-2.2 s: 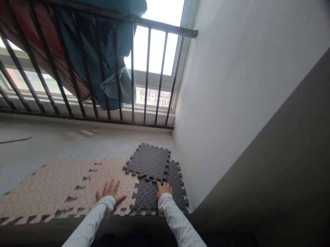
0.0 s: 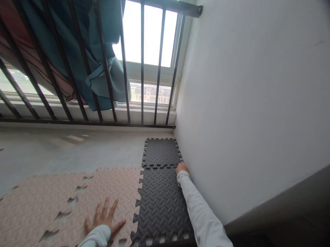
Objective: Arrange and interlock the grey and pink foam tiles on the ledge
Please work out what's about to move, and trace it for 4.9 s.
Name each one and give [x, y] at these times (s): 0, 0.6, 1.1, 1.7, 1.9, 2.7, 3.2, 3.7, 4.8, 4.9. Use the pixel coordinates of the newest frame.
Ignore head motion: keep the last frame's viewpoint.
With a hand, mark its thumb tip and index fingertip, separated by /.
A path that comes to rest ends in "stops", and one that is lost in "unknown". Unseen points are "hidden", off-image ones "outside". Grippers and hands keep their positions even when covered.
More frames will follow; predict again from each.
pink foam tile: [37, 203] [37, 203] [37, 203] [37, 203] [37, 203] [37, 203] [37, 203] [37, 203] [5, 226] [5, 226]
right hand: [180, 168]/[178, 166] [174, 173]/[169, 165] [167, 175]/[162, 166] [154, 174]/[152, 166] [149, 177]/[147, 167] [148, 178]/[145, 170] [168, 171]/[166, 168] [140, 208]/[136, 197] [176, 215]/[179, 200] [175, 215]/[179, 200]

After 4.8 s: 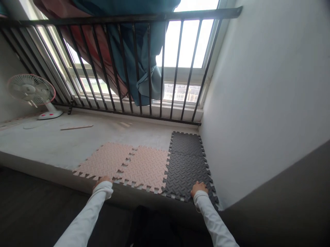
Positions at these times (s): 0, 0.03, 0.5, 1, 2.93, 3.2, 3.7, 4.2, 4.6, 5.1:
pink foam tile: [105, 161] [105, 161] [116, 148] [154, 144] [157, 138] stops
left hand: [112, 179]/[110, 180] [112, 180]/[110, 181] [122, 152]/[119, 154] [160, 164]/[156, 156] [145, 172]/[138, 162] stops
right hand: [194, 190]/[198, 182] [194, 190]/[198, 182] [192, 192]/[196, 184] [192, 193]/[197, 183] [171, 148]/[168, 148] [171, 148]/[168, 148] [172, 149]/[169, 149] [171, 149]/[169, 149] [171, 151]/[168, 151] [167, 154]/[165, 151]

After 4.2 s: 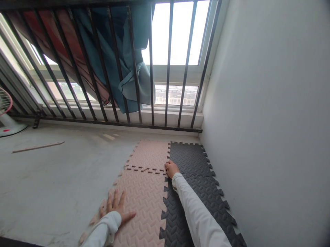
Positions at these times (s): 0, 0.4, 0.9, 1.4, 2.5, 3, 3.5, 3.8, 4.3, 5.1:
right hand: [168, 168]/[165, 168] [169, 171]/[165, 171] [163, 177]/[160, 172] [157, 173]/[155, 173] [133, 178]/[139, 167] [123, 180]/[128, 167] [159, 161]/[166, 155] [160, 162]/[167, 155] [164, 155]/[170, 149] [163, 146]/[169, 141]

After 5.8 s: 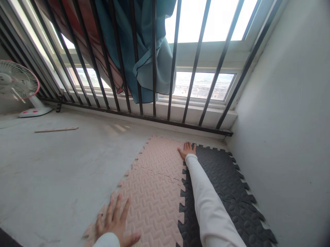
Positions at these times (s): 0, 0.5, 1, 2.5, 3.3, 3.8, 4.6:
pink foam tile: [150, 209] [150, 209] [150, 209] [150, 209] [150, 209] [150, 209] [135, 222]
left hand: [135, 231]/[128, 201] [136, 227]/[130, 200] [137, 227]/[130, 199] [139, 224]/[130, 197] outside/[149, 228] outside outside
right hand: [180, 147]/[186, 143] [182, 151]/[187, 147] [177, 155]/[185, 150] [175, 196]/[183, 185] outside outside outside

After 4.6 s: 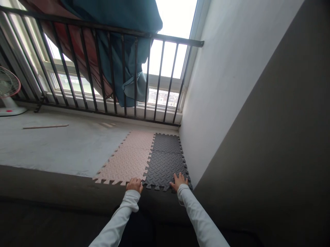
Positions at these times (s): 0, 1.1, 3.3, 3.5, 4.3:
pink foam tile: [126, 165] [124, 166] [139, 139] stops
left hand: [140, 183]/[141, 183] [139, 183]/[140, 183] [149, 148]/[149, 148] [150, 149]/[149, 150] [150, 147]/[149, 147]
right hand: [170, 183]/[175, 173] [165, 188]/[173, 172] [166, 191]/[172, 171] stops

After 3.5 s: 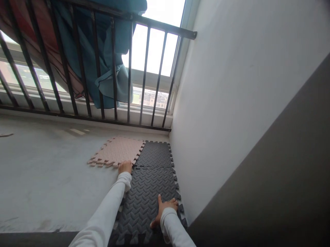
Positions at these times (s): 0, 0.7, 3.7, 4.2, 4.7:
pink foam tile: [117, 154] [115, 153] [18, 211] [15, 211] [18, 210]
pink foam tile: [118, 151] [117, 150] [18, 207] [16, 207] [19, 206]
left hand: [131, 164]/[131, 165] [132, 162]/[131, 160] outside outside outside

